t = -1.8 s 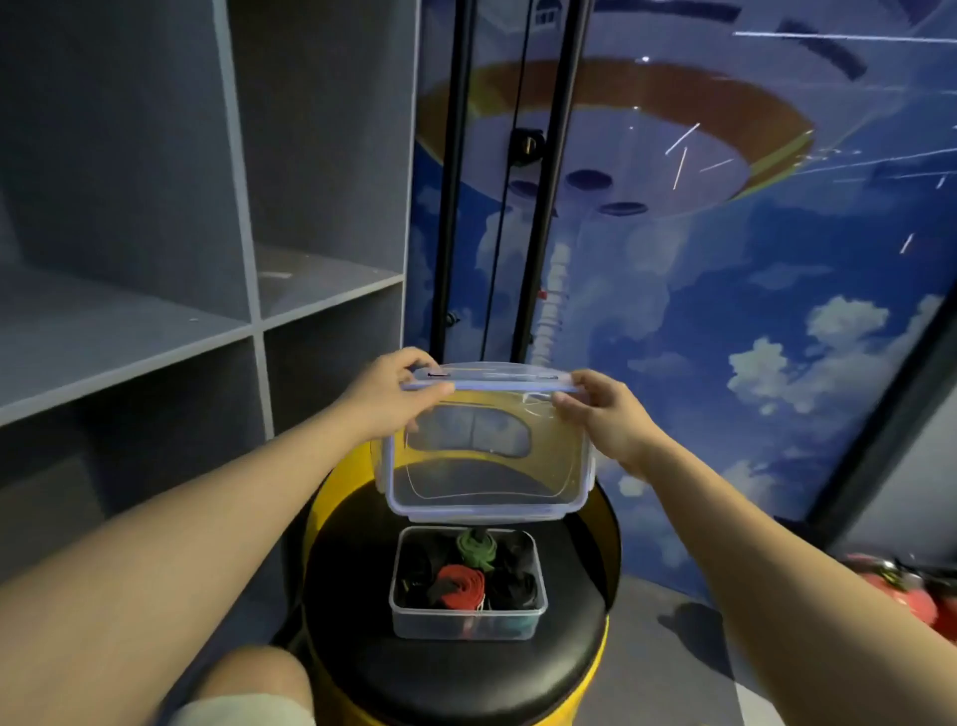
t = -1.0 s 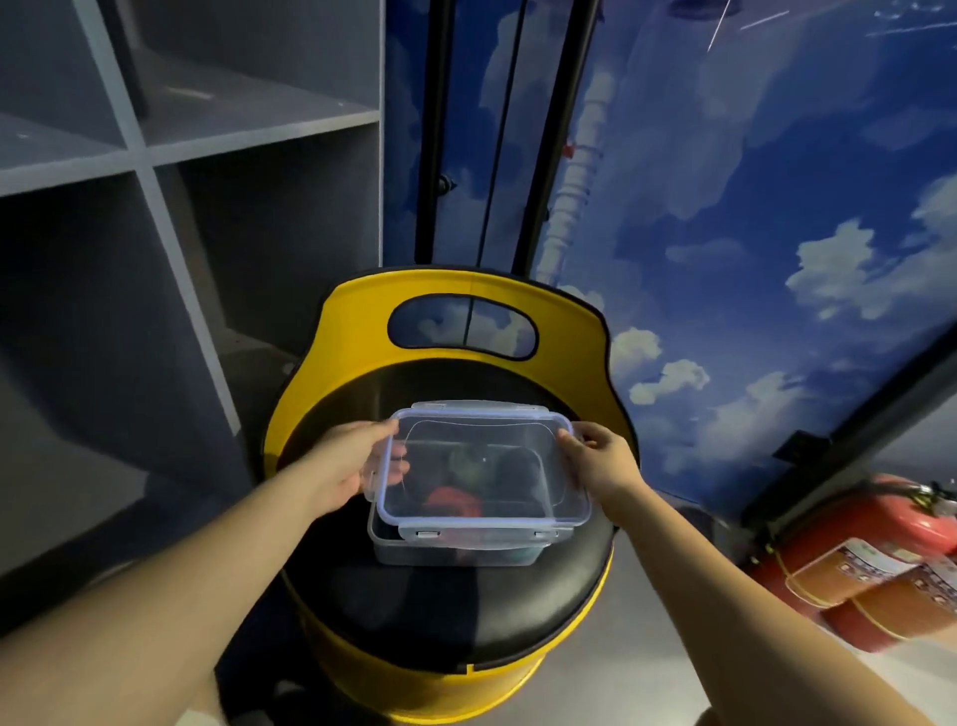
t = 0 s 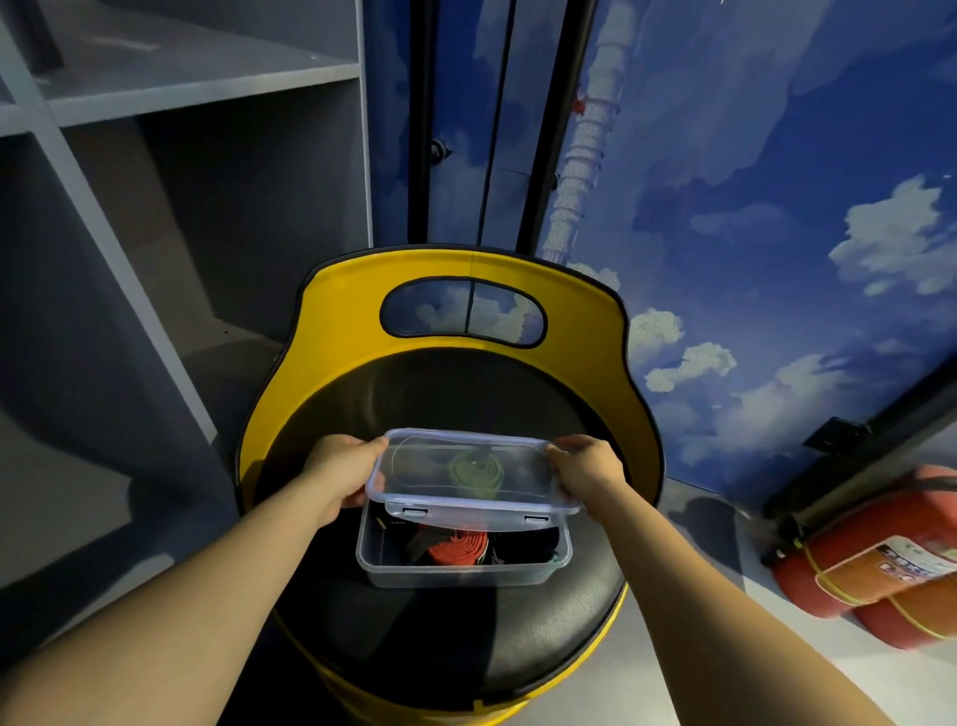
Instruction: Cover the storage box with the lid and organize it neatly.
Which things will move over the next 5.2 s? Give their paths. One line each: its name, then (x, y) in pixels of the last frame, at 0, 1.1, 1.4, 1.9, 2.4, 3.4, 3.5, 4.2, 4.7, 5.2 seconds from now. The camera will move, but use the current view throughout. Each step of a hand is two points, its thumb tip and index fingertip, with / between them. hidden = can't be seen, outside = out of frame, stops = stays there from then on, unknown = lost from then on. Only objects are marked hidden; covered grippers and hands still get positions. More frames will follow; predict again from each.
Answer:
clear plastic lid with blue rim: (471, 473) (469, 501) (465, 502) (469, 506) (460, 508) (462, 506) (463, 505) (462, 495) stops
left hand: (384, 439)/(384, 457) (376, 464)/(372, 471) (373, 458)/(369, 459) (374, 486)/(412, 447) (470, 511)/(452, 450) (389, 462)/(361, 440) (388, 461)/(364, 441) (407, 479)/(404, 460) (446, 565)/(459, 498) (443, 560)/(454, 489)
right hand: (543, 443)/(552, 445) (550, 459)/(557, 450) (548, 462)/(554, 453) (548, 474)/(546, 482) (487, 500)/(507, 452) (527, 475)/(553, 447) (527, 474)/(554, 448) (536, 473)/(545, 458) (490, 572)/(512, 475) (487, 564)/(508, 476)

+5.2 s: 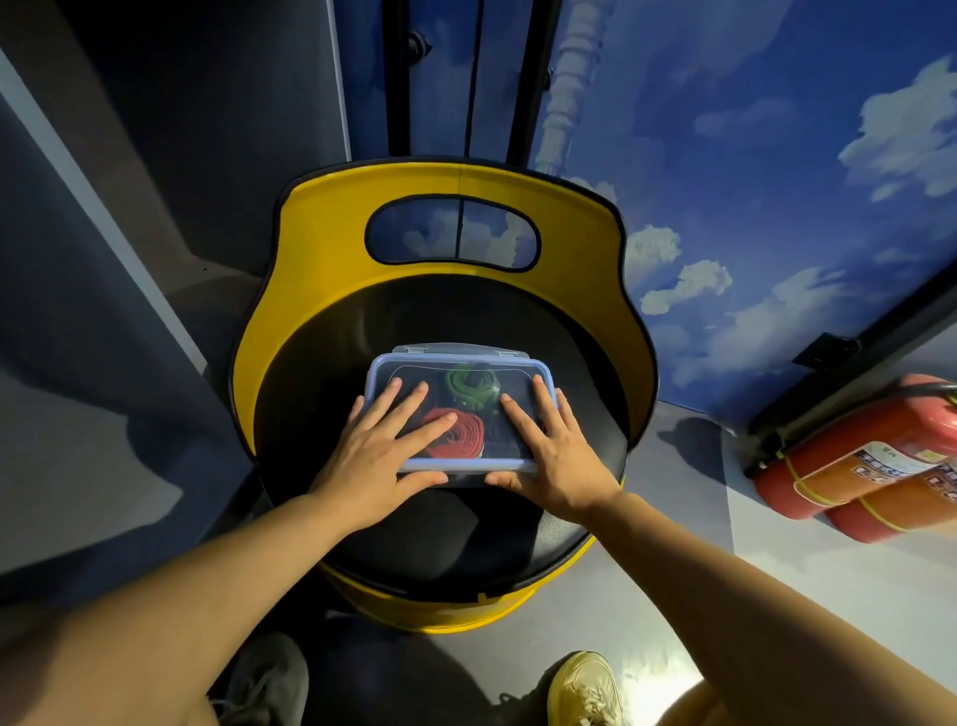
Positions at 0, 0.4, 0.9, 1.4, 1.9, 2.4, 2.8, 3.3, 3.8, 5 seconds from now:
clear plastic lid with blue rim: (461, 412) (460, 408) (464, 392) (459, 385) (459, 383) (458, 388) (462, 387) (449, 385) stops
clear storage box holding rolled straps: (461, 428) (459, 426) (463, 409) (458, 399) (456, 398) (456, 402) (459, 399) (446, 398) stops
left hand: (444, 472)/(451, 406) (446, 477)/(372, 392) (430, 404)/(377, 354) (405, 410)/(401, 368) (393, 380)/(379, 361) (429, 401)/(417, 400) (429, 375)/(390, 347) (394, 376)/(364, 352) (410, 418)/(361, 373) (413, 456)/(438, 405)
right hand: (487, 474)/(505, 394) (497, 477)/(545, 384) (489, 450)/(540, 380) (518, 416)/(515, 372) (468, 428)/(495, 403) (521, 391)/(529, 402) (507, 418)/(535, 386) (517, 405)/(538, 403) (532, 398)/(540, 374) (518, 456)/(502, 400)

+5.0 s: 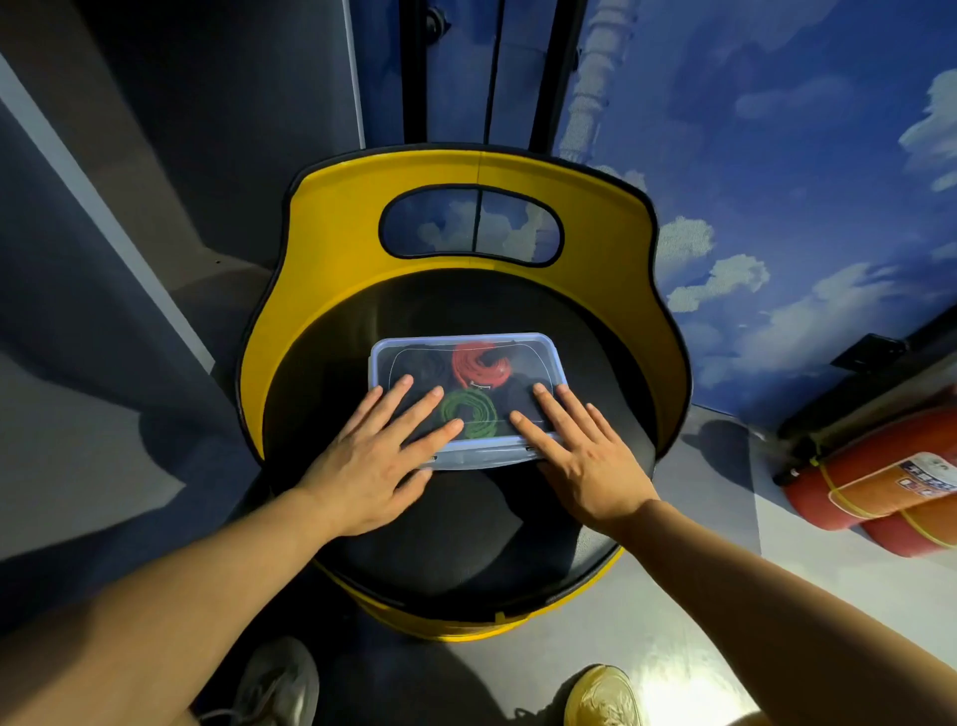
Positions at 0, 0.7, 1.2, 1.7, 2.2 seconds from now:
clear plastic lid with blue rim: (468, 394) (468, 391) (469, 390) (469, 377) (469, 359)
clear storage box holding rolled straps: (468, 409) (468, 408) (469, 406) (470, 394) (469, 376)
left hand: (428, 465)/(454, 412) (433, 452)/(453, 411) (425, 456)/(392, 392) (416, 437)/(382, 371) (421, 411)/(385, 350)
right hand: (539, 466)/(523, 407) (537, 446)/(522, 404) (526, 441)/(554, 377) (522, 434)/(557, 381) (515, 412)/(565, 359)

